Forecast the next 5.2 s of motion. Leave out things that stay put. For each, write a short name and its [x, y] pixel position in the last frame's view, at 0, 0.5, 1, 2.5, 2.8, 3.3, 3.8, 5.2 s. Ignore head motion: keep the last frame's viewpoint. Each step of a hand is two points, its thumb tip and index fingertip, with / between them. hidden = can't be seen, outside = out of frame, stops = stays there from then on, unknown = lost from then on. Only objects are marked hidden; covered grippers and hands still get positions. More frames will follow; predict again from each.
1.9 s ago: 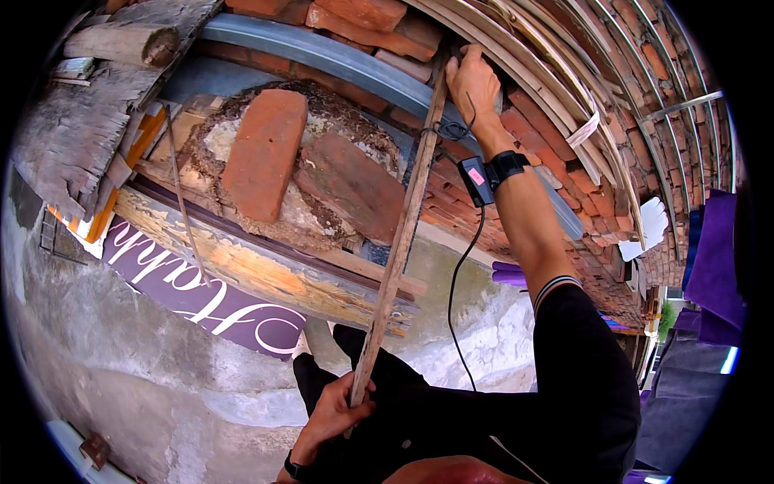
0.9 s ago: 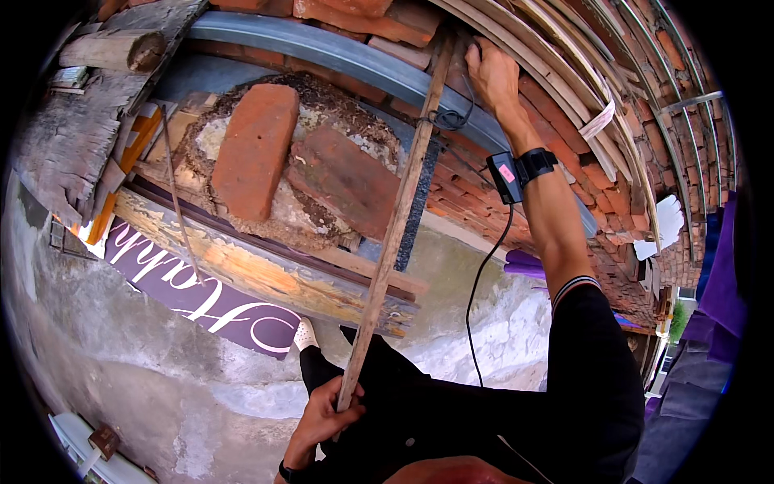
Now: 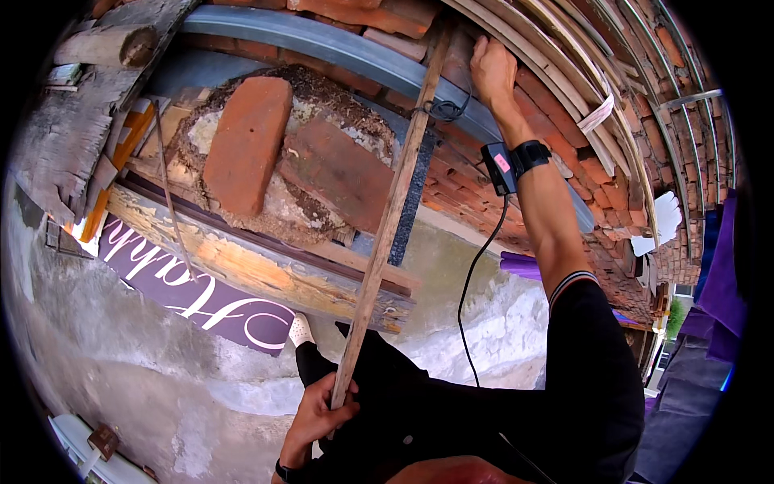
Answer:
long wooden slat: [394, 208] [392, 211] [394, 215] [389, 218] [386, 221] [384, 224] [388, 221] [381, 213]
short pointed wood piece: hidden hidden hidden [520, 232] [440, 258] [404, 245] [412, 232] hidden
left hand: [346, 408]/[341, 389] [347, 397]/[343, 381] [350, 399]/[346, 382] [349, 401]/[342, 385] [347, 401]/[339, 385] [343, 398]/[338, 381] [360, 389]/[355, 372] [361, 354]/[353, 338]
right hand: [465, 33]/[467, 40] [461, 28]/[466, 33] [450, 22]/[459, 31] [537, 166]/[526, 156] [394, 183]/[393, 173] [381, 172]/[396, 144] [384, 165]/[401, 137] [388, 111]/[392, 104]

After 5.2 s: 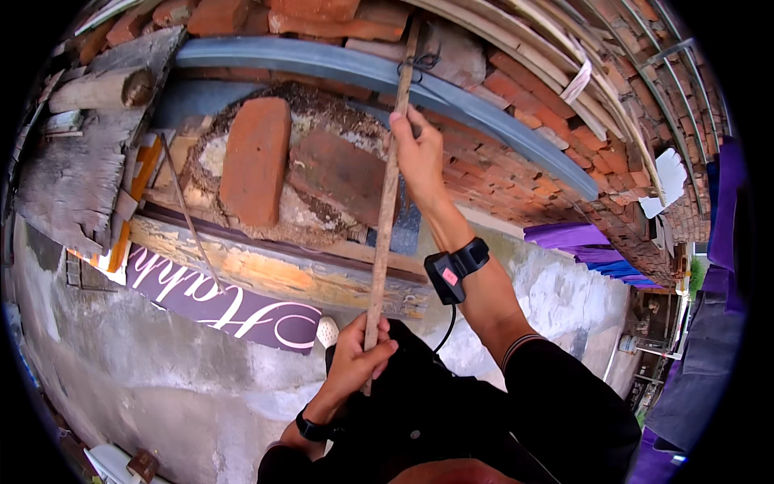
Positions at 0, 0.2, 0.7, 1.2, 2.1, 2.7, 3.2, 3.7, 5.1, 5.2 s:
long wooden slat: [388, 203] [386, 199] [380, 183] [380, 176] [378, 181] [374, 186] [374, 198] [374, 190] [381, 174] [383, 174]
short pointed wood piece: hidden hidden hidden hidden [477, 208] [477, 193] [478, 180] [416, 132] [412, 162] [412, 162]
left hand: [386, 338]/[377, 324] [378, 334]/[371, 317] [362, 298]/[361, 299] [362, 291]/[365, 284] [363, 311]/[352, 275] [360, 318]/[352, 294] [347, 313]/[341, 285] [345, 314]/[340, 286] [362, 294]/[359, 268] [363, 291]/[361, 267]
right hand: [382, 110]/[385, 103] [383, 105]/[388, 98] [384, 84]/[381, 86] [383, 81]/[383, 82] [440, 131]/[443, 124] [457, 89]/[463, 85] [482, 110]/[465, 125] [429, 124]/[425, 124] [449, 101]/[451, 95] [457, 95]/[467, 86]

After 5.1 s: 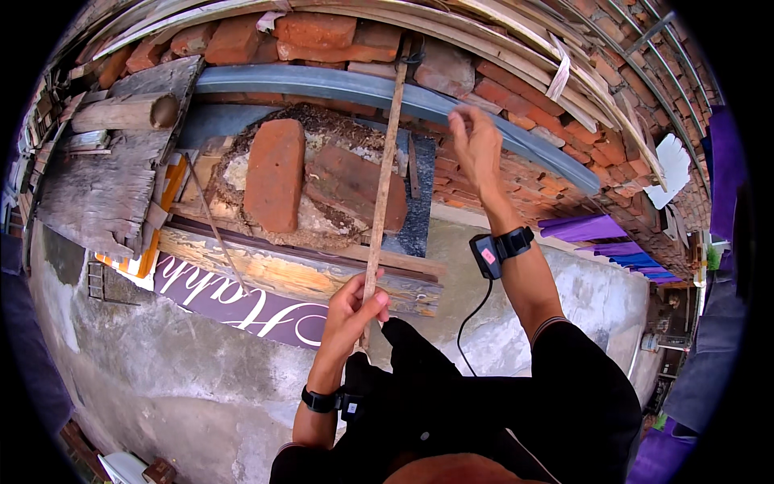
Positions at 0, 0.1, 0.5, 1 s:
long wooden slat: [385, 181] [386, 182] [385, 190] [349, 195]
left hand: [372, 291]/[370, 269] [373, 288]/[371, 267] [371, 288]/[374, 274] [334, 297]/[339, 269]
right hand: [443, 110]/[446, 105] [451, 103]/[461, 94] [442, 102]/[452, 88] [425, 97]/[435, 92]

